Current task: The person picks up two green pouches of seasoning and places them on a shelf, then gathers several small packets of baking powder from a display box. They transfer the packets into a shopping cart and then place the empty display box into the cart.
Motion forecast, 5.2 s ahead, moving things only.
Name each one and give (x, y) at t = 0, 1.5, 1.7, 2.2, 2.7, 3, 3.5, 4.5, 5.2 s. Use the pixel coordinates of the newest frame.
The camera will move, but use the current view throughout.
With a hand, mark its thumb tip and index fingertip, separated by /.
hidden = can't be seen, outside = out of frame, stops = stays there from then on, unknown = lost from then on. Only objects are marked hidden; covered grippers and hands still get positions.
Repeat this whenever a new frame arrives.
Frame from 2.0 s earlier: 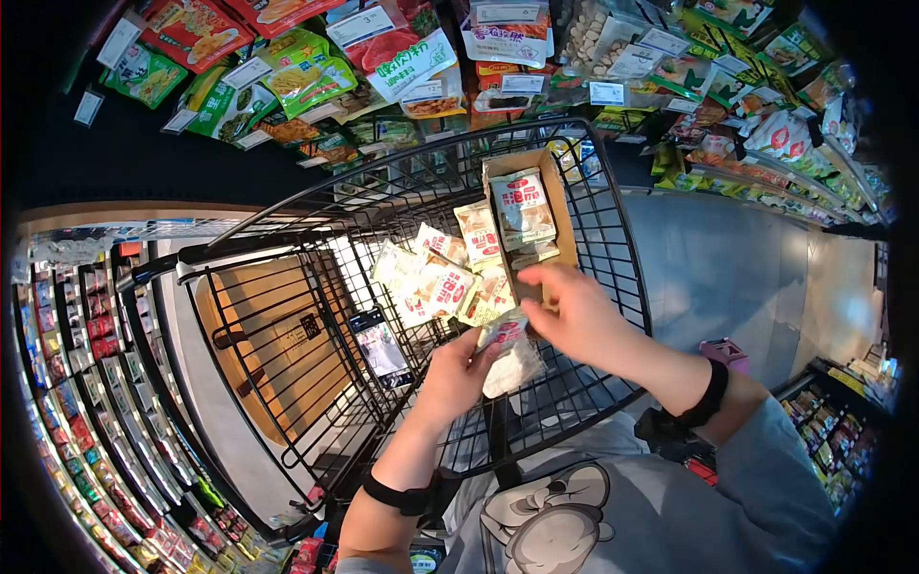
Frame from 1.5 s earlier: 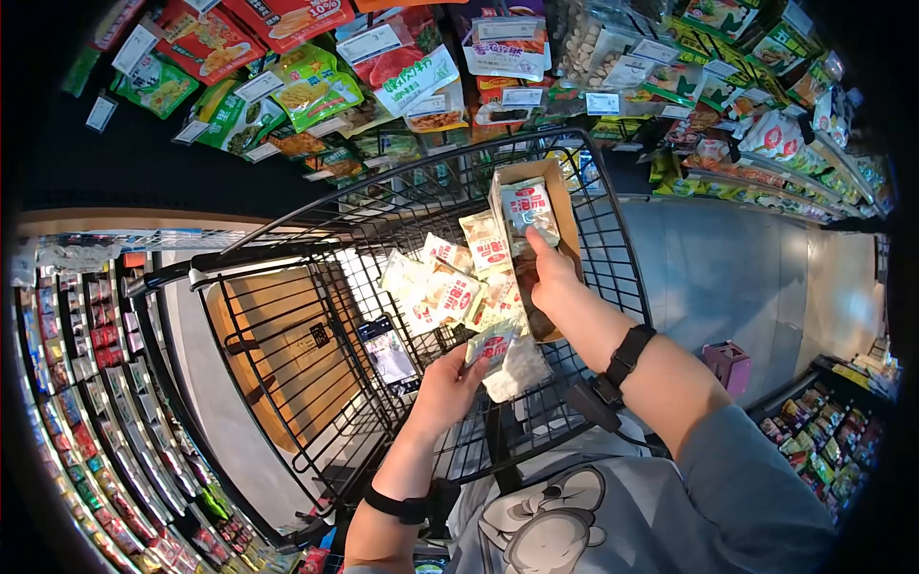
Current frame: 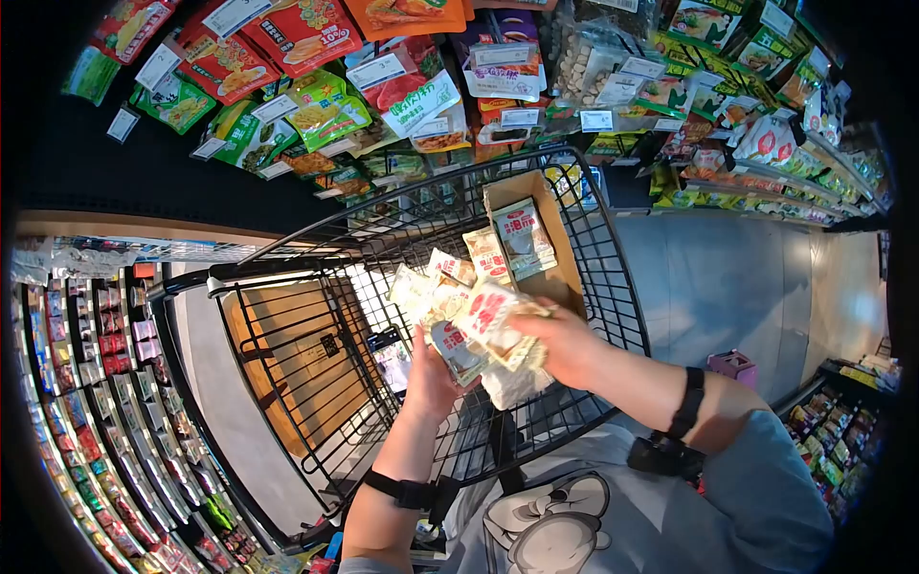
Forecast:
cream baking powder packet with red print: (455, 352) hidden hidden hidden (410, 392) (412, 389) (431, 383) (446, 386) (453, 411)
cream baking powder packet with red print: (523, 238) (427, 386) (415, 389) (420, 387) (506, 312) (525, 319) (482, 335) (520, 337) hidden
left hand: (425, 326)/(460, 326) (413, 380)/(416, 356) (390, 381)/(409, 359) (385, 370)/(415, 355) (378, 369)/(409, 350) (392, 371)/(404, 346) (443, 395)/(429, 355) (429, 394)/(438, 354) (455, 415)/(440, 395)
right hand: (512, 322)/(504, 306) (459, 383)/(470, 369) (452, 385)/(460, 375) (455, 382)/(461, 373) (526, 316)/(525, 302) (543, 315)/(527, 288) (503, 321)/(488, 302) (542, 324)/(523, 301) (459, 353)/(464, 336)

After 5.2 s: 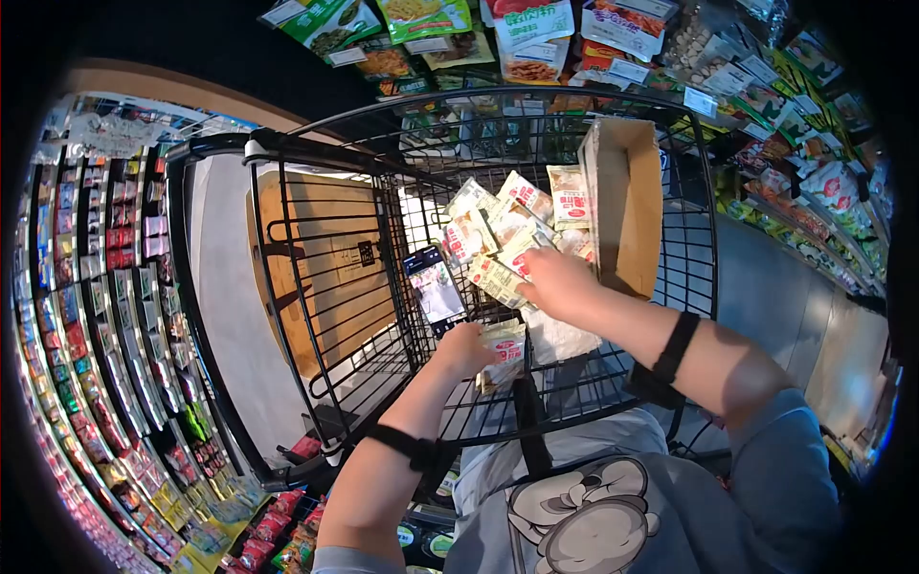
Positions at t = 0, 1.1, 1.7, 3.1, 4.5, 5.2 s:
cream baking powder packet with red print: (501, 353) (450, 289) (459, 277) stops
cream baking powder packet with red print: (526, 261) (533, 263) (560, 283) (590, 304) (618, 144) (618, 144)
cream baking powder packet with red print: hidden hidden hidden (565, 246) (543, 262) (577, 249)
left hand: (499, 358)/(483, 333) (439, 295)/(416, 267) (569, 274)/(569, 272) (581, 338)/(577, 293) (545, 300)/(543, 284) (552, 287)/(549, 264)
right hand: (527, 288)/(535, 270) (555, 282)/(574, 272) (592, 309)/(592, 292) (626, 275)/(613, 258) (566, 206)/(568, 197) (589, 243)/(582, 223)

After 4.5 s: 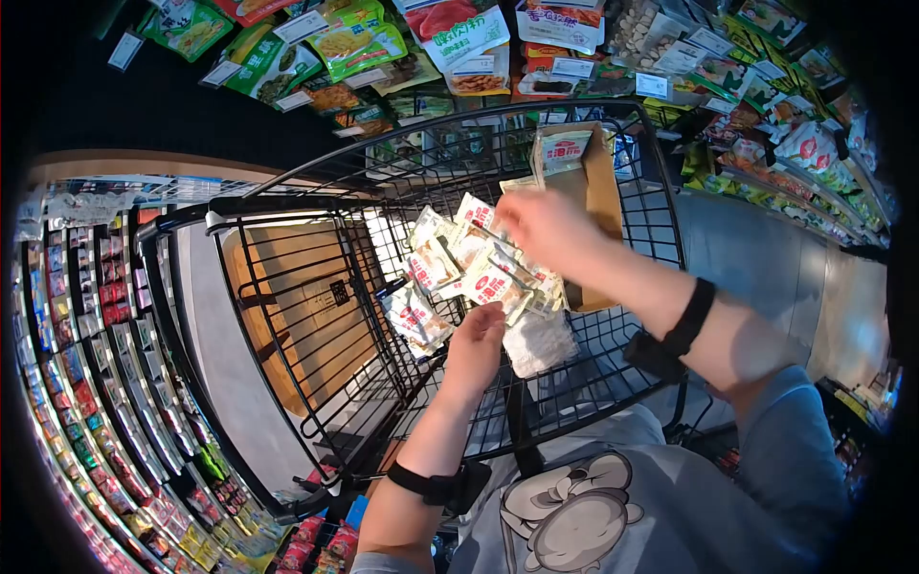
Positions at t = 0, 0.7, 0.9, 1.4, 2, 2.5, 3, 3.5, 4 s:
cream baking powder packet with red print: (497, 288) (515, 282) (536, 282) (571, 280) (523, 348) (523, 344) (523, 344) (523, 344) hidden
cream baking powder packet with red print: hidden hidden hidden (506, 265) (494, 276) (491, 276) (497, 273) (541, 284) (529, 348)
left hand: (506, 323)/(504, 306) (501, 318)/(498, 294) (511, 313)/(511, 283) (533, 320)/(531, 283) (507, 365)/(499, 361) (469, 307)/(447, 281) (494, 311)/(482, 278) (525, 338)/(525, 298) (509, 365)/(510, 343)
right hand: (512, 229)/(514, 219) (531, 271)/(525, 249) (562, 266)/(550, 243) (594, 262)/(577, 237) (517, 300)/(518, 281) (495, 275)/(504, 255) (502, 284)/(510, 264) (566, 252)/(548, 255) (534, 281)/(535, 256)

